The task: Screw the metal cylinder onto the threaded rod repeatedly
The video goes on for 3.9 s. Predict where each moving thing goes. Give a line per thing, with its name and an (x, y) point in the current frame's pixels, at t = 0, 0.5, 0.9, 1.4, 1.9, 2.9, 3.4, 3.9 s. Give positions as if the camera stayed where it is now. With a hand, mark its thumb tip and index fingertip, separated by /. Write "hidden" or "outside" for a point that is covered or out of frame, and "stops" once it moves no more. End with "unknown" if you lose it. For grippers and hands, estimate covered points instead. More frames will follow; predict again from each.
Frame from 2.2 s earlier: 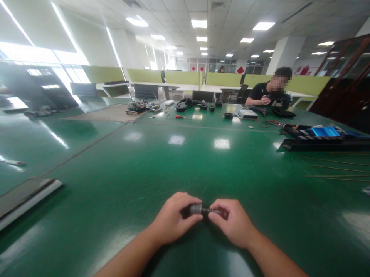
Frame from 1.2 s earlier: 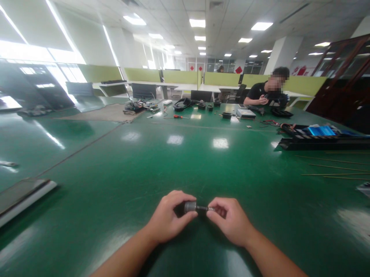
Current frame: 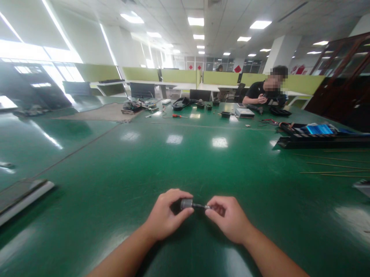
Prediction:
metal cylinder with threaded rod: (187, 203) (187, 203) (187, 203) (187, 202) (182, 197) (132, 194) (82, 224) outside
small dark coil spring: (210, 207) (210, 207) (210, 207) (210, 206) (208, 210) (204, 210) (202, 210) (196, 213)
left hand: (192, 209)/(193, 201) (192, 208)/(192, 200) (191, 207)/(192, 199) (191, 206)/(191, 198) (189, 199)/(187, 195) (142, 198)/(130, 187) unknown
right hand: (207, 212)/(207, 214) (206, 212)/(207, 215) (207, 212)/(208, 215) (207, 210)/(208, 213) (208, 215)/(208, 217) (204, 216)/(203, 216) (202, 217)/(201, 217) (195, 218)/(193, 221)

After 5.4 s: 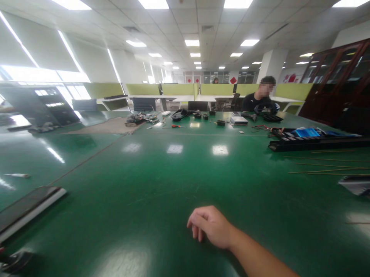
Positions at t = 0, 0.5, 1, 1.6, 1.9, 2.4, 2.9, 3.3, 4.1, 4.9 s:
metal cylinder with threaded rod: (20, 260) (97, 210) (135, 185) (192, 205) stops
right hand: (189, 216)/(189, 231) (188, 219)/(190, 231) (206, 193)/(204, 203) (206, 207)/(201, 200) (205, 212)/(201, 205) (204, 212)/(199, 210) (203, 213)/(199, 211) (203, 212)/(200, 212) stops

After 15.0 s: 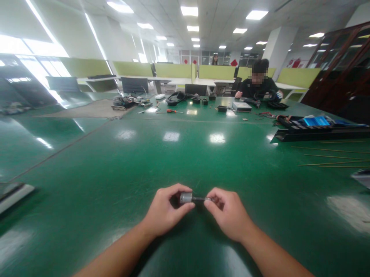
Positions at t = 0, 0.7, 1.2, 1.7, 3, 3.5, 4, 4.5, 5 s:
metal cylinder with threaded rod: (187, 198) (133, 192) (65, 233) outside outside outside (20, 226) (190, 198) (189, 200)
small dark coil spring: (208, 199) (214, 190) (206, 199) (198, 209) hidden hidden hidden hidden (199, 197)
left hand: (194, 204)/(192, 195) (137, 188)/(140, 183) unknown
right hand: (206, 202)/(207, 207) (214, 183)/(218, 203) (207, 191)/(215, 211) (196, 215)/(198, 219) (192, 241)/(191, 235) (191, 245)/(191, 237) (197, 224)/(195, 218) (207, 201)/(204, 184) (206, 209)/(202, 192)

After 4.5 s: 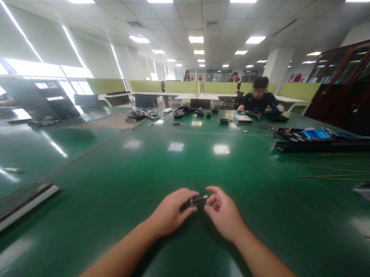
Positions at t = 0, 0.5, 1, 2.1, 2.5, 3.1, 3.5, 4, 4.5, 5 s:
left hand: (195, 207)/(200, 196) (194, 213)/(196, 199) (196, 213)/(197, 204) stops
right hand: (207, 207)/(206, 191) (207, 215)/(203, 198) (204, 214)/(199, 203) (202, 210)/(199, 212) stops

